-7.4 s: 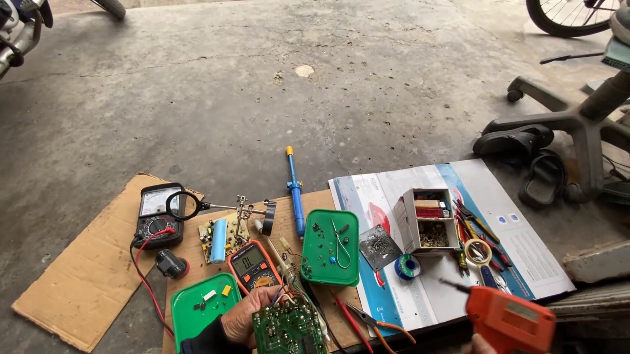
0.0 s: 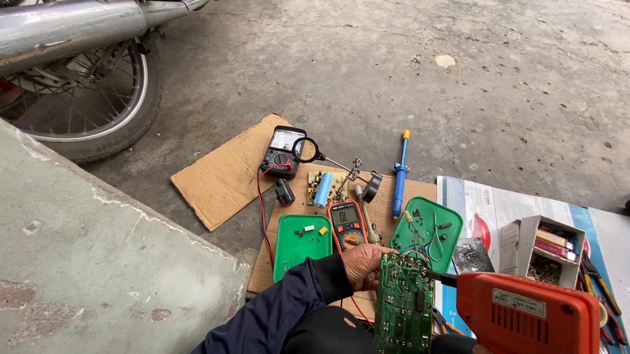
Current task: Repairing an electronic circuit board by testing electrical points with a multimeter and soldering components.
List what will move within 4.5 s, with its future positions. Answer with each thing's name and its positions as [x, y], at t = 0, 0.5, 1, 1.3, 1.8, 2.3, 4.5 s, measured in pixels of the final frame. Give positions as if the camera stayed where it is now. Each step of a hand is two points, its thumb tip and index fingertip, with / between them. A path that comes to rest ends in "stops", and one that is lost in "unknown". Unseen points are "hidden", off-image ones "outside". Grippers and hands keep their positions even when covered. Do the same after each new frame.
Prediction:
green circuit board: [405, 304] [405, 303] [569, 247] stops
red soldering gun: hidden hidden outside outside [540, 334] stops
tiny wire-lead component: hidden hidden hidden hidden hidden [376, 243] [404, 226]
left hand: [395, 255]/[406, 258] [397, 254]/[405, 259] [369, 219]/[368, 222] [329, 217]/[327, 210] [353, 256]/[353, 254] [368, 245]/[367, 241] [398, 230]/[393, 229]

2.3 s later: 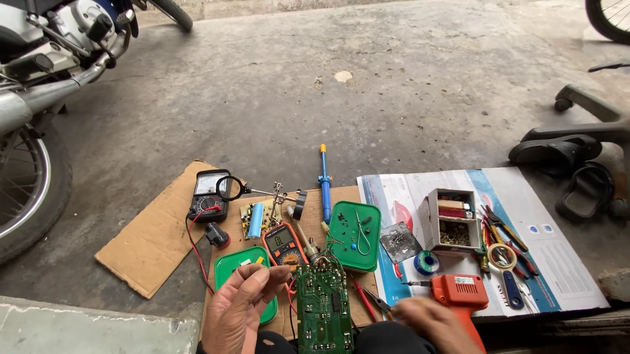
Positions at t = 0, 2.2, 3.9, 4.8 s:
tiny wire-lead component: [268, 267] [261, 249] hidden hidden
left hand: [258, 272]/[261, 268] [254, 254]/[254, 254] [300, 212]/[298, 216] [161, 197]/[156, 192]
right hand: [402, 302]/[389, 312] [351, 234]/[344, 232] [333, 218]/[325, 209] [290, 295]/[279, 304]

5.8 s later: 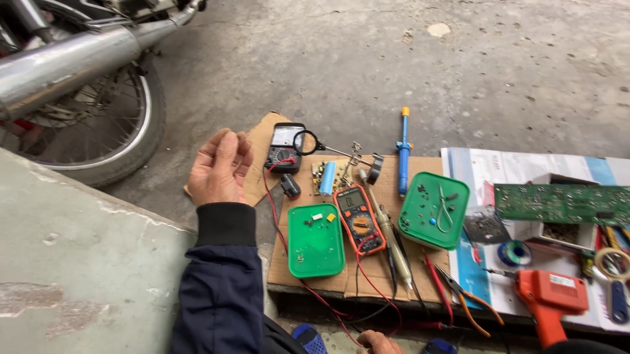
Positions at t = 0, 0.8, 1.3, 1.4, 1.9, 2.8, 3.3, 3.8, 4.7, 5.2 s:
left hand: [232, 136]/[226, 134] [221, 137]/[217, 136] [229, 146]/[227, 145] [231, 146]/[228, 145] [234, 146]/[231, 145] [364, 281]/[364, 279] [367, 264]/[364, 262] [357, 261]/[356, 266] [354, 260]/[353, 261] [353, 259]/[352, 261]

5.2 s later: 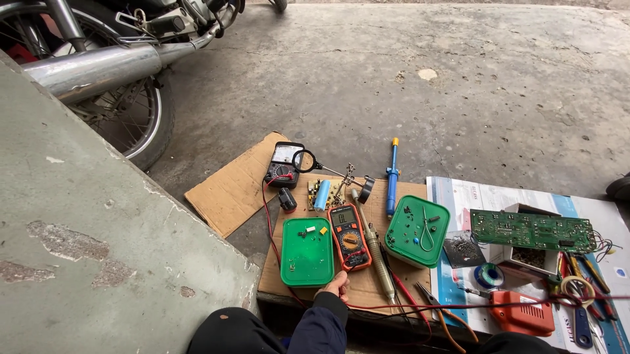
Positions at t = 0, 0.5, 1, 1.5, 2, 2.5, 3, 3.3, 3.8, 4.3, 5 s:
tiny wire-lead component: hidden hidden [331, 238] [341, 282] [338, 285] [337, 286] [337, 286] [340, 291] [343, 293] [352, 300] [355, 306]
red multimeter probe with lead: hidden [524, 224] [372, 286] [367, 313] [362, 313] [358, 313] [358, 314] [361, 335] [355, 338] [349, 350] hidden
black multimeter probe with lead: hidden hidden [388, 279] [375, 303] [370, 307] [367, 308] [367, 307] [363, 309] [385, 301] [380, 331] [378, 343]
left hand: [346, 271]/[346, 274] [339, 262]/[336, 259] [328, 245]/[325, 239] [336, 285]/[336, 279] [335, 286]/[334, 281] [335, 287]/[330, 279] [334, 288]/[330, 277] [340, 294]/[330, 279] [342, 294]/[331, 279] [352, 301]/[342, 283] [353, 309]/[347, 285]

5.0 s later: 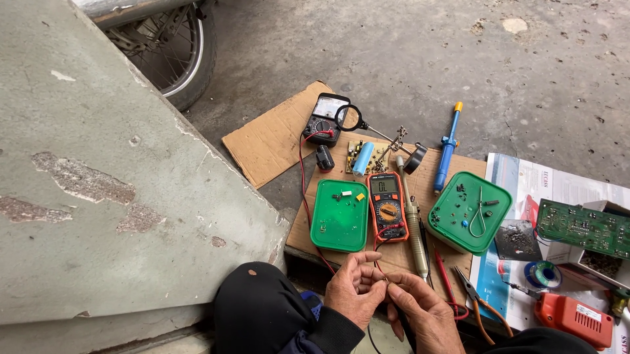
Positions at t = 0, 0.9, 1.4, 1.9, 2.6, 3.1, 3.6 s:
black multimeter probe with lead: [405, 323] [390, 300] stops

